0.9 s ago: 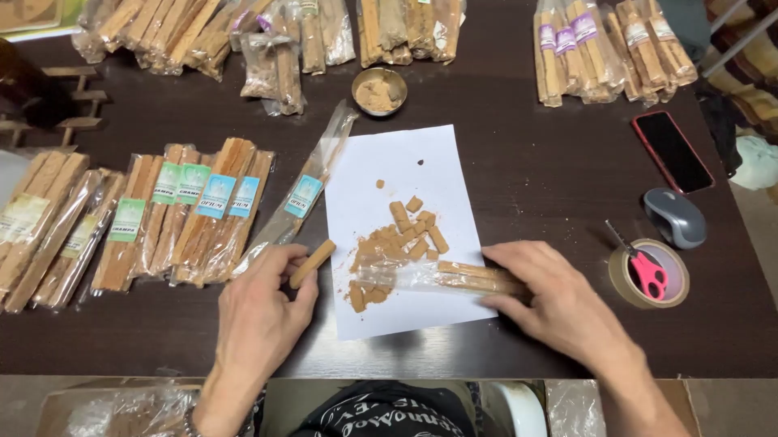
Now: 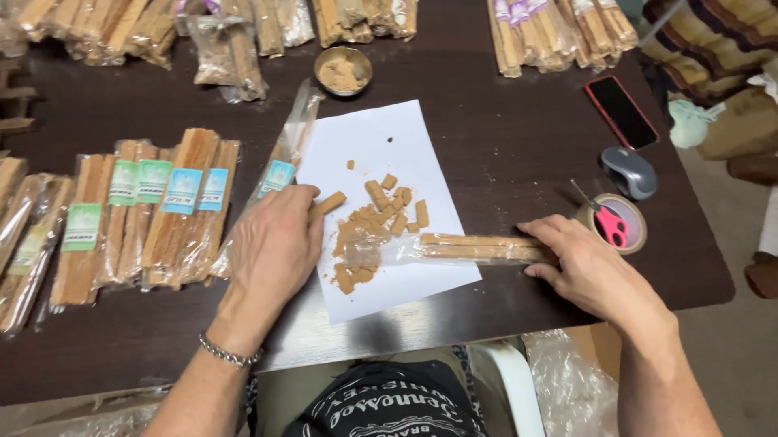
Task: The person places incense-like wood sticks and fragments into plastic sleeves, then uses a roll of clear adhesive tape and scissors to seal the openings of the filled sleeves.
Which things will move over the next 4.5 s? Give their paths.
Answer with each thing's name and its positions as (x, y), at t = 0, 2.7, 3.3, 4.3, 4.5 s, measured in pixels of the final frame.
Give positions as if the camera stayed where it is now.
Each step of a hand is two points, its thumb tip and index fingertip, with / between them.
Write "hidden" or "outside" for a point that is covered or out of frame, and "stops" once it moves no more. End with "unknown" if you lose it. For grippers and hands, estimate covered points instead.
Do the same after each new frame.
narrow clear sleeve with white label: (447, 250) (553, 22) (497, 141) stops
pair of long incense sticks: (484, 248) (366, 130) (359, 140) (349, 158) (349, 158)
left hand: (326, 206)/(310, 212) (359, 154)/(376, 145) (340, 154)/(346, 143) (129, 233)/(124, 230) outside
right hand: (530, 269)/(521, 228) outside (551, 96)/(562, 81) (515, 232)/(515, 221) (539, 244)/(535, 236)

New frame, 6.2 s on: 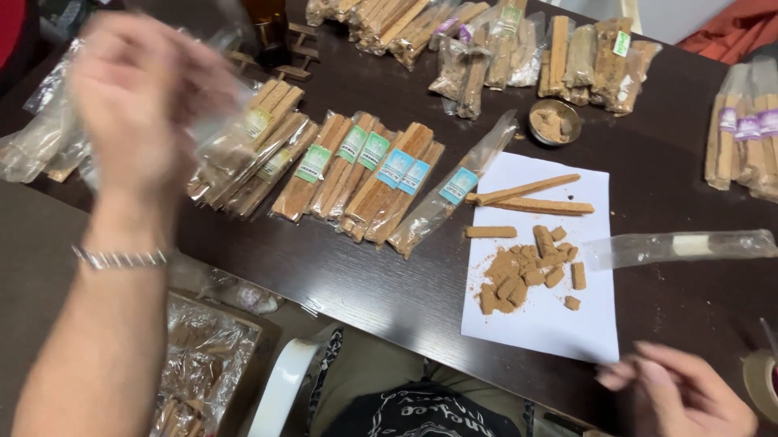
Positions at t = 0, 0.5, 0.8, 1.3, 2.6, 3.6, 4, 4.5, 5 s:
pair of long incense sticks: (531, 198) (531, 198) (531, 198) (531, 198) (531, 198) (611, 159) outside outside (759, 169)
wide clear plastic sleeve: (194, 109) (531, 333) (528, 336) (522, 358) (596, 386) (654, 370) (607, 332) (589, 340) (614, 341)
left hand: (184, 39)/(199, 65) (489, 381)/(497, 348) (444, 297)/(450, 307) (426, 291)/(427, 303) (554, 348)/(511, 339) (624, 176)/(632, 163) outside (776, 262)/outside (757, 187)/outside
right hand: (635, 356)/(637, 341) (574, 330)/(582, 327) (627, 353)/(641, 356) (633, 368)/(613, 387) (642, 432)/(625, 408) (713, 372)/(699, 358) (652, 320)/(635, 317) (650, 322)/(631, 317) (649, 303)/(631, 297)

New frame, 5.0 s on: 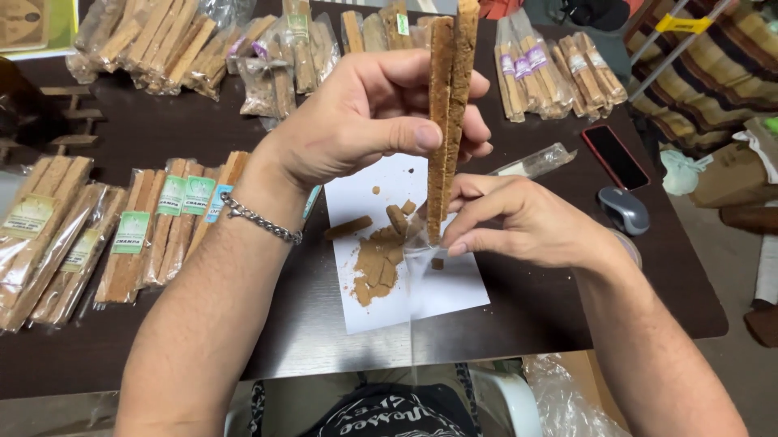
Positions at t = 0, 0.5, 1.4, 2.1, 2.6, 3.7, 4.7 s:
pair of long incense sticks: (449, 121) (458, 145) (505, 184) (509, 249) (521, 251) (487, 259) (605, 233)
wide clear plastic sleeve: (438, 297) (440, 246) (512, 161) (521, 218) (532, 220) (495, 227) (620, 214)
left hand: (439, 140)/(479, 88) (467, 129)/(498, 94) (497, 217)/(499, 187) (483, 242)/(472, 249) (486, 278)/(473, 273) (464, 271)/(461, 264) (384, 218)/(371, 220)
right hand: (449, 254)/(440, 253) (474, 172)/(469, 165) unknown

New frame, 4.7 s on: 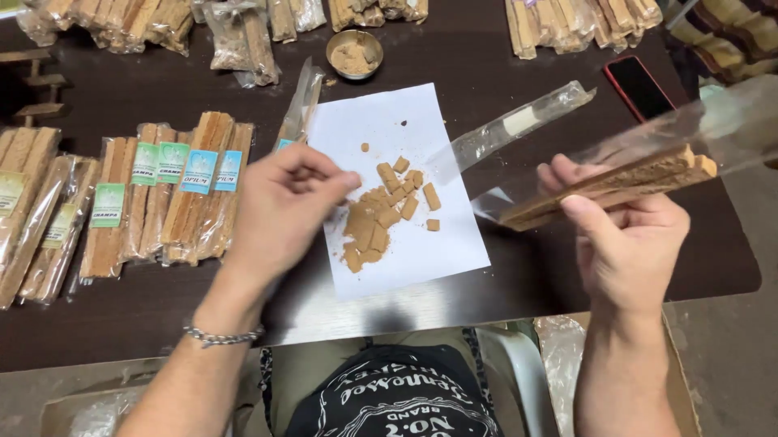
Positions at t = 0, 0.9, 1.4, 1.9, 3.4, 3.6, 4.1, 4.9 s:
pair of long incense sticks: (608, 188) (528, 201) (557, 209) (544, 210) (508, 206) stops
wide clear plastic sleeve: (632, 164) (545, 169) (581, 172) (565, 175) (517, 175) stops
small incense fragment: hidden hidden hidden (369, 176) (539, 103) (544, 111) (520, 113) (490, 114)
left hand: (360, 181)/(346, 183) (324, 181)/(336, 170) (396, 207)/(400, 189) (361, 171)/(360, 173) (519, 82)/(534, 99) (511, 92)/(537, 102) (528, 137)/(522, 136) (507, 144)/(516, 123)
right hand: (562, 200)/(574, 177) (503, 211)/(506, 189) (537, 216)/(541, 191) (526, 217)/(526, 192) (490, 219)/(492, 193) (489, 218)/(492, 192) (489, 220)/(489, 197) (492, 217)/(491, 188)

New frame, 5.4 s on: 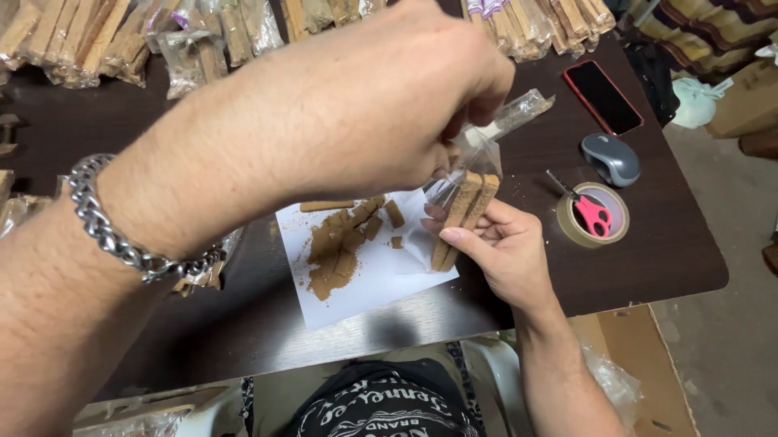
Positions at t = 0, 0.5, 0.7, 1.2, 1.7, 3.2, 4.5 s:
wide clear plastic sleeve: (459, 194) (471, 195) (471, 193) (479, 179) (489, 179) (460, 195) (489, 171)
short incense stick: (327, 205) (327, 205) (327, 205) (327, 205) hidden (427, 94) (437, 222)
small incense fragment: (440, 146) (462, 153) (458, 150) (474, 161) hidden hidden (421, 253)
left hand: (424, 139)/(446, 140) (455, 174)/(459, 149) (446, 170)/(447, 164) (447, 145)/(422, 137) (489, 148)/(460, 142) (412, 68)/(408, 16) (378, 168)/(379, 147)
right hand: (442, 233)/(440, 206) (450, 233)/(447, 210) (452, 232)/(450, 204) (456, 223)/(457, 209) (456, 226)/(461, 211) (440, 230)/(440, 211) (462, 206)/(471, 197)

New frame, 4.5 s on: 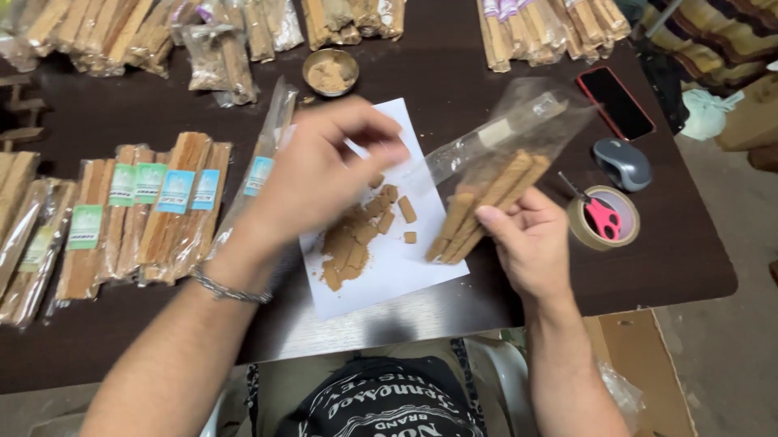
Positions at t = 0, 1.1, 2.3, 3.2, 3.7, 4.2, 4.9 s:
pair of long incense sticks: (492, 206) (513, 220) (507, 218) (520, 220) (506, 221) (498, 221) (512, 218)
wide clear plastic sleeve: (508, 170) (531, 183) (519, 184) (536, 183) (520, 184) (512, 182) (528, 180)
short incense stick: (455, 218) (477, 226) (474, 223) (485, 225) (471, 226) (463, 227) (475, 225)
small incense fragment: (438, 249) (452, 257) (457, 258) (462, 260) (448, 263) (444, 264) (455, 260)
small rectangular incense fragment: (407, 210) (407, 210) (464, 194) hidden hidden hidden hidden
left hand: (402, 162)/(404, 141) (373, 227)/(370, 209) (458, 191)/(458, 157) (291, 225)/(287, 188) (363, 258)/(357, 232) (350, 244)/(368, 216) (278, 187)/(275, 158)
right hand: (480, 203)/(489, 195) (495, 215)/(508, 199) (496, 213)/(497, 193) (515, 217)/(522, 201) (494, 215)/(501, 196) (480, 214)/(489, 197) (502, 217)/(509, 201)

